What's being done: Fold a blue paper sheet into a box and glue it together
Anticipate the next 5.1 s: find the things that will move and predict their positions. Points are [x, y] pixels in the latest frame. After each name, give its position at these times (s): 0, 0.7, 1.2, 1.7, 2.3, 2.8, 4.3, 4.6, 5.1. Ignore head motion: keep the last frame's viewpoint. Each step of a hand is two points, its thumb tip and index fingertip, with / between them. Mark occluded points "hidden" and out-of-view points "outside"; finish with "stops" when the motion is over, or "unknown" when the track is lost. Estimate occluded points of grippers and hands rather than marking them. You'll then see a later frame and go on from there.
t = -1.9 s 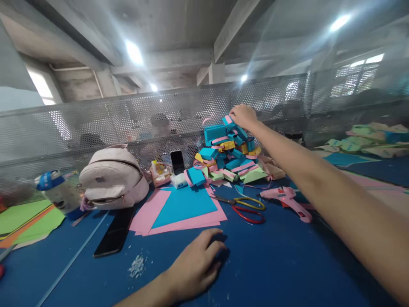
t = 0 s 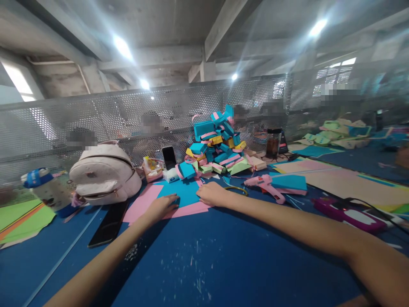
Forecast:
blue paper sheet: [181, 194] [178, 188] [178, 183] [193, 173] [184, 169] [186, 194] [189, 206] [185, 210] [177, 199]
pink paper sheet: [145, 201] [145, 201] [145, 201] [145, 201] [145, 201] [145, 201] [151, 194] [148, 193] [161, 197]
left hand: [178, 206]/[180, 199] [175, 201]/[176, 197] [159, 186]/[165, 182] [159, 183]/[161, 180] [144, 166]/[144, 165] [149, 208]/[156, 206] [147, 213]/[149, 197] [137, 201]/[144, 191] [161, 212]/[174, 207]
right hand: [201, 198]/[202, 197] [193, 183]/[190, 184] [194, 178]/[196, 174] [217, 162]/[220, 166] [219, 158]/[221, 156] [216, 191]/[216, 186] [219, 201]/[218, 197] [213, 197]/[216, 198] [203, 199]/[202, 194]

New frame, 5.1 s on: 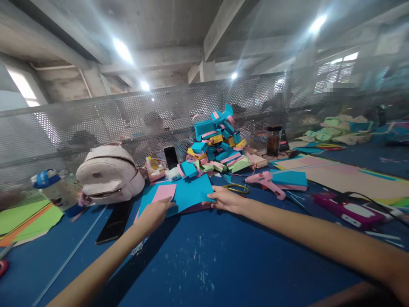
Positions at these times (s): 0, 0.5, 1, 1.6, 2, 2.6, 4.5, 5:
blue paper sheet: [188, 202] [188, 202] [195, 186] [192, 186] [198, 187] [214, 191] [154, 230] [149, 216]
blue paper sheet: [180, 196] [146, 202] stops
left hand: [165, 209]/[177, 204] [186, 203]/[188, 198] [189, 207]/[190, 197] [186, 201]/[187, 195] [192, 200]/[191, 194] unknown
right hand: [205, 196]/[204, 191] [201, 195]/[200, 196] [196, 205]/[193, 208] [194, 202]/[187, 211] [195, 201]/[189, 206] [220, 192]/[219, 209] [196, 203]/[202, 218] [196, 201]/[199, 217]

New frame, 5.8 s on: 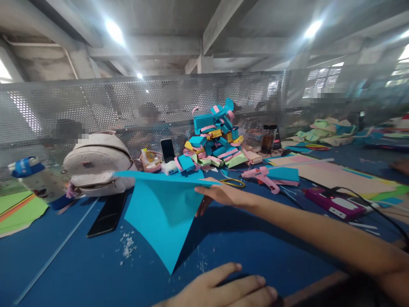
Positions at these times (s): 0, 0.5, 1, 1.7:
blue paper sheet: [165, 211] [171, 212] [165, 209] [167, 198]
right hand: [191, 191]/[195, 206] [193, 194]/[191, 202] [186, 188]/[183, 195] [191, 185]/[187, 190]

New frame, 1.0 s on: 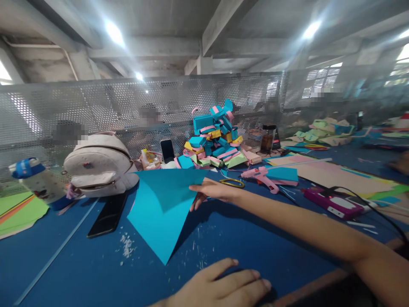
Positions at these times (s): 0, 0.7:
blue paper sheet: [165, 209] [167, 198]

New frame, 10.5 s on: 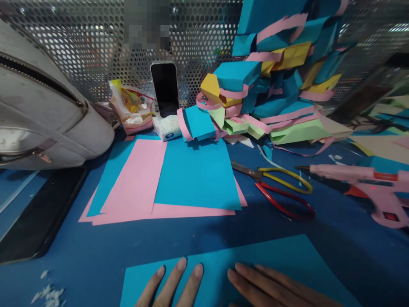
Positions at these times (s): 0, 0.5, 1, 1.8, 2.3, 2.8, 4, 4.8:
blue paper sheet: hidden hidden [222, 296] outside outside outside outside outside

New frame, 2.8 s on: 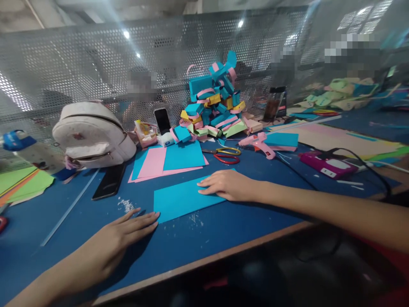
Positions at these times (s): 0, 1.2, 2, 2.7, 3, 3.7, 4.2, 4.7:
blue paper sheet: [189, 197] [195, 192] [199, 189] [197, 190] [194, 191] [190, 190] [194, 190] [193, 183]
left hand: [131, 240]/[160, 226] [159, 216]/[196, 210] [189, 204]/[220, 201] [228, 201]/[248, 194] [237, 195]/[254, 189] [216, 210]/[231, 200] [188, 209]/[202, 195] unknown
right hand: [213, 191]/[200, 195] [214, 190]/[201, 193] [213, 184]/[203, 193] [211, 180]/[209, 189] [211, 184]/[203, 192] [209, 188]/[201, 191] [208, 195]/[198, 187] [208, 187]/[197, 184]

